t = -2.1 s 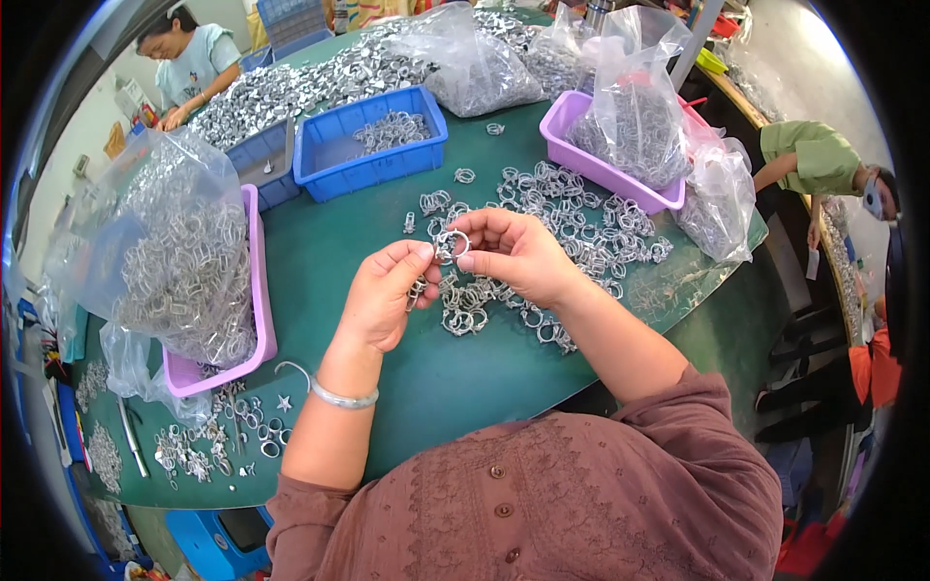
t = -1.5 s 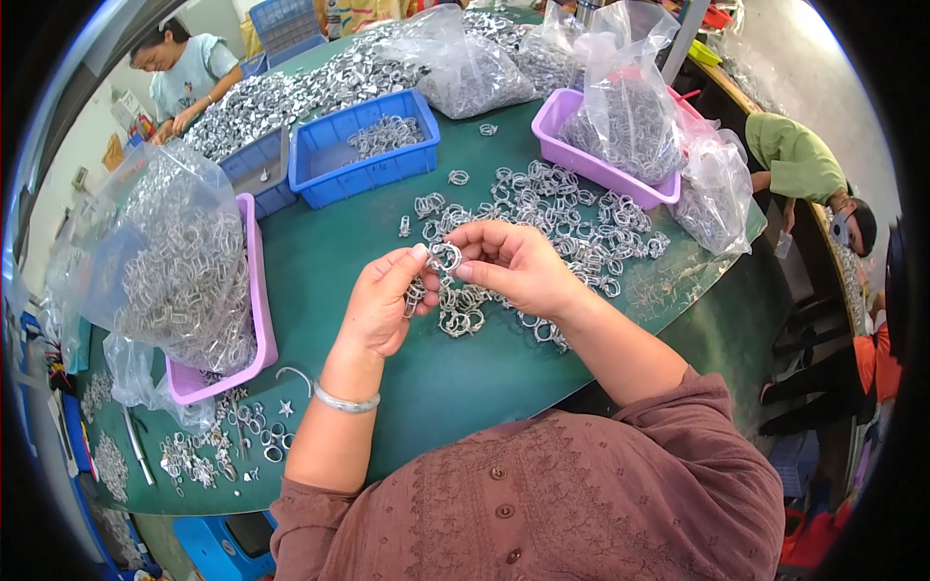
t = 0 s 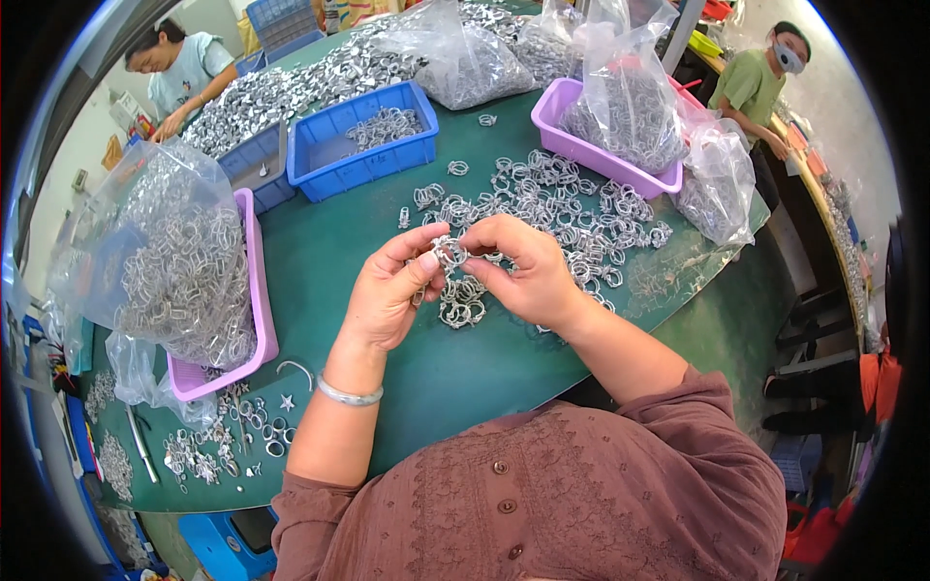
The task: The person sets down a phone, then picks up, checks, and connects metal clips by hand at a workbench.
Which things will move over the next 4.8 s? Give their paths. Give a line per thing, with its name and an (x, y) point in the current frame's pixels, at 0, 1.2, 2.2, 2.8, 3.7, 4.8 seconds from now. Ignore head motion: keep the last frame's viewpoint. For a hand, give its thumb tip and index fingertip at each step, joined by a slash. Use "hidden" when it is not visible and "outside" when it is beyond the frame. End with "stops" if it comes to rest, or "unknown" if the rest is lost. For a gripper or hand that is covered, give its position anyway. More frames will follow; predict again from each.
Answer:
bunch of silver metal ring clips: (418, 293) (395, 262) (447, 299) (483, 327) (466, 321) (472, 321)
silver metal ring clip: hidden hidden (456, 259) (505, 294) hidden hidden
left hand: (432, 256)/(442, 230) (386, 234)/(398, 215) (443, 260)/(462, 273) (485, 283)/(502, 301) (465, 277)/(478, 300) (475, 273)/(485, 302)
right hand: (472, 266)/(470, 245) (457, 275)/(457, 270) (470, 269)/(466, 248) (522, 302)/(523, 282) (541, 354)/(542, 349) (545, 333)/(545, 339)

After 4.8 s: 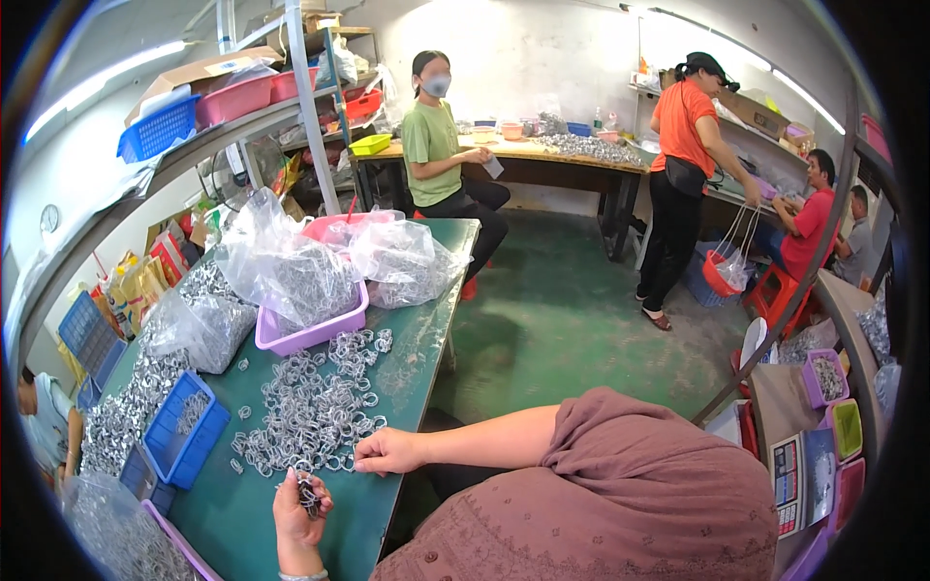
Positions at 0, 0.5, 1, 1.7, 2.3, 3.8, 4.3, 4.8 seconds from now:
bunch of silver metal ring clips: (308, 497) (305, 494) (305, 492) (300, 496) (295, 499) (286, 495) stops
left hand: (284, 468)/(304, 480) (281, 467)/(301, 479) (287, 469)/(304, 485) (286, 474)/(304, 476) (275, 479)/(290, 482) (270, 468)/(286, 474) stops
right hand: (357, 469)/(366, 471) (426, 363)/(399, 398) (364, 467)/(344, 447) (306, 487)/(301, 480) (296, 480)/(285, 466) (295, 464)/(281, 454) stops

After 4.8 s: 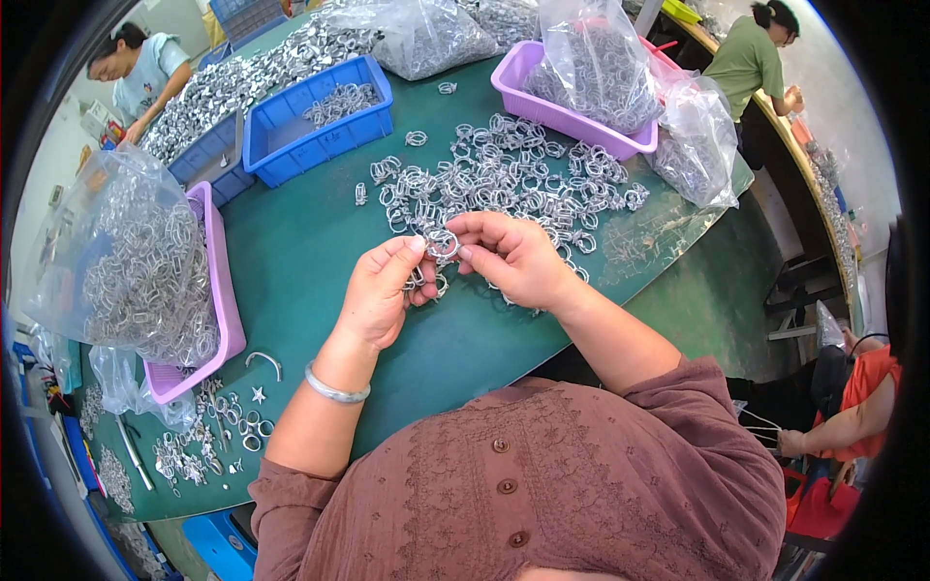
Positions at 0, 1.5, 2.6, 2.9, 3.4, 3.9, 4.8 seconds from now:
bunch of silver metal ring clips: (414, 280) (421, 283) (380, 259) (346, 243) (329, 241) (379, 261) (394, 272)
silver metal ring clip: (442, 244) (439, 240) (377, 125) hidden hidden hidden hidden
silver metal ring clip: (360, 193) (360, 193) (360, 193) (360, 193) (353, 181) (398, 216) (418, 227)
left hand: (419, 239)/(434, 255) (414, 241)/(432, 249) (365, 218)/(392, 220) (332, 213)/(345, 202) (310, 207)/(327, 205) (373, 215)/(393, 232) (393, 230)/(411, 242)
right hand: (466, 250)/(449, 229) (459, 242)/(453, 238) (385, 124)/(387, 127) (375, 142)/(362, 130) (369, 189)/(358, 179) (410, 213)/(401, 213) (440, 226)/(421, 218)

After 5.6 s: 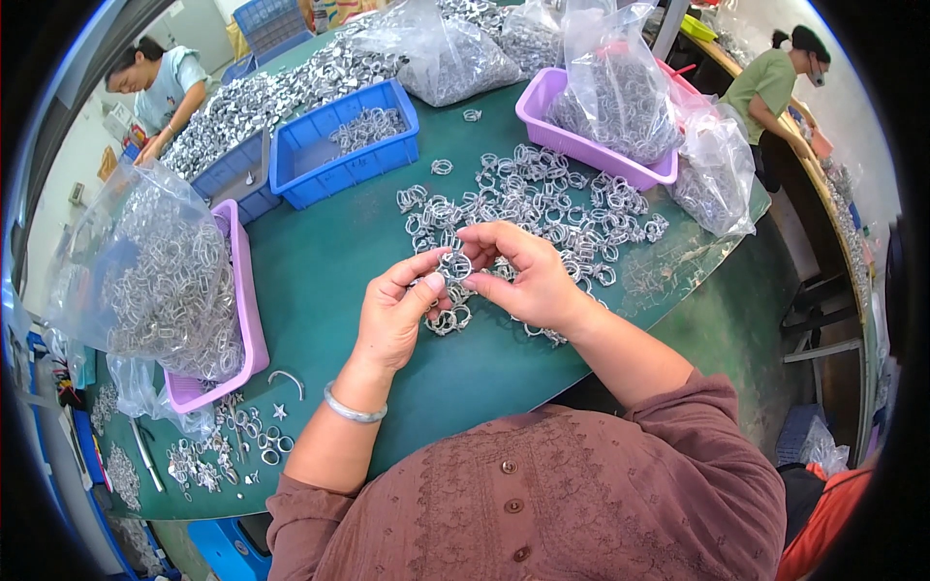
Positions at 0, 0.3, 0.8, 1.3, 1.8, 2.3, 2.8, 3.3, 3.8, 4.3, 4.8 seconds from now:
bunch of silver metal ring clips: (432, 306) (434, 307) (432, 310) (430, 303) (421, 301) (427, 305) (383, 277) (398, 287) (437, 305) stops
silver metal ring clip: hidden hidden hidden hidden hidden hidden hidden (474, 261) (457, 265) stops
left hand: (438, 277)/(446, 252) (438, 277)/(447, 253) (434, 274)/(447, 256) (433, 268)/(444, 248) (417, 260)/(441, 255) (426, 263)/(447, 250) (362, 251)/(387, 228) (394, 261)/(408, 246) (442, 271)/(448, 269) (437, 267)/(451, 271) (435, 266)/(448, 271)
right hand: (471, 280)/(462, 241) (471, 279)/(467, 231) (474, 279)/(470, 239) (466, 282)/(459, 252) (471, 271)/(463, 247) (471, 282)/(464, 242) (476, 282)/(463, 255) (481, 265)/(480, 255) (467, 266)/(463, 256) (475, 257)/(465, 251) (483, 254)/(464, 250)

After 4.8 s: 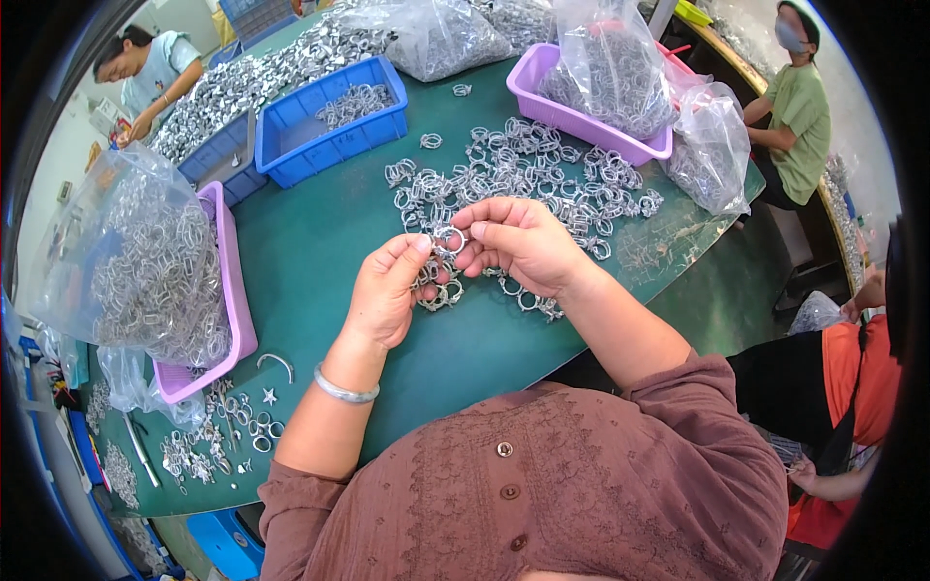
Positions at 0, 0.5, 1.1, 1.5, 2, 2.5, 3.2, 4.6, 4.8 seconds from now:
bunch of silver metal ring clips: (429, 276) (427, 273) (429, 276) (430, 279) (414, 267) (412, 261) (323, 253) hidden hidden
left hand: (426, 239)/(440, 245) (420, 236)/(443, 245) (418, 235)/(441, 248) (429, 242)/(439, 254) (438, 256)/(443, 229) (436, 253)/(439, 226) (296, 214)/(321, 202) (113, 187)/(111, 184) (87, 222)/(83, 227)
right hand: (475, 227)/(456, 223) (475, 229)/(457, 223) (468, 238)/(455, 228) (466, 257)/(453, 229) (473, 252)/(460, 211) (473, 251)/(463, 205) (475, 258)/(463, 223) (442, 173)/(431, 159) (421, 167)/(381, 160)

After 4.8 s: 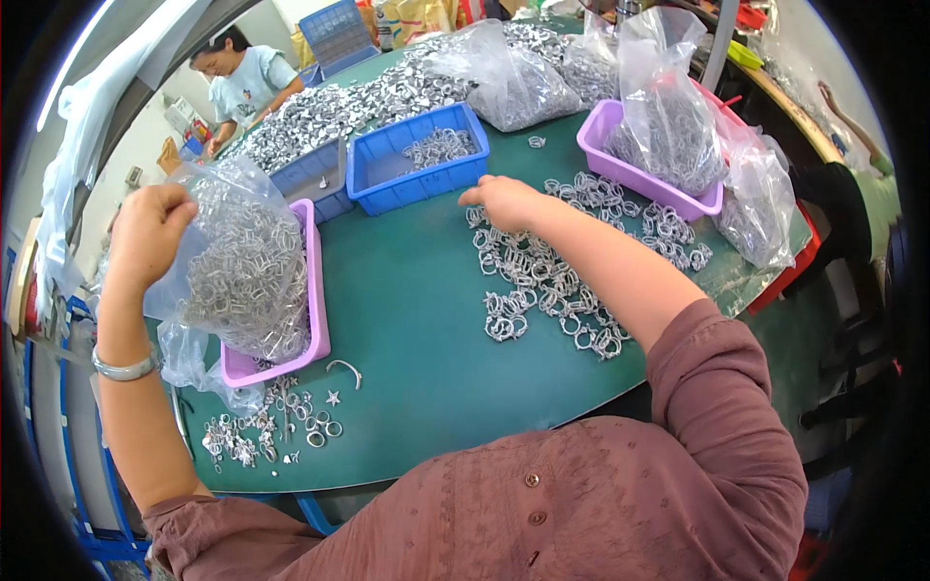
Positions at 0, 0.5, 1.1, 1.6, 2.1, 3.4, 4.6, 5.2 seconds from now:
silver metal ring clip: hidden (480, 208) (499, 301) (472, 290) (479, 253) (490, 259) stops
silver metal ring clip: hidden hidden hidden (530, 287) (515, 266) (517, 270) (527, 258) (528, 256)
left hand: (188, 207)/(182, 211) (311, 259)/(300, 231) (499, 314)/(502, 292) (462, 298)/(466, 281) (469, 263)/(455, 216) (473, 267)/(481, 247) (467, 264)/(478, 249) (480, 274)/(482, 247)
right hand: (497, 209)/(462, 200) (491, 221)/(481, 209) (509, 315)/(498, 293) (529, 278)/(516, 270) (503, 243)/(490, 245) (511, 255)/(506, 259) (511, 265)/(503, 262) (509, 264)/(500, 250)

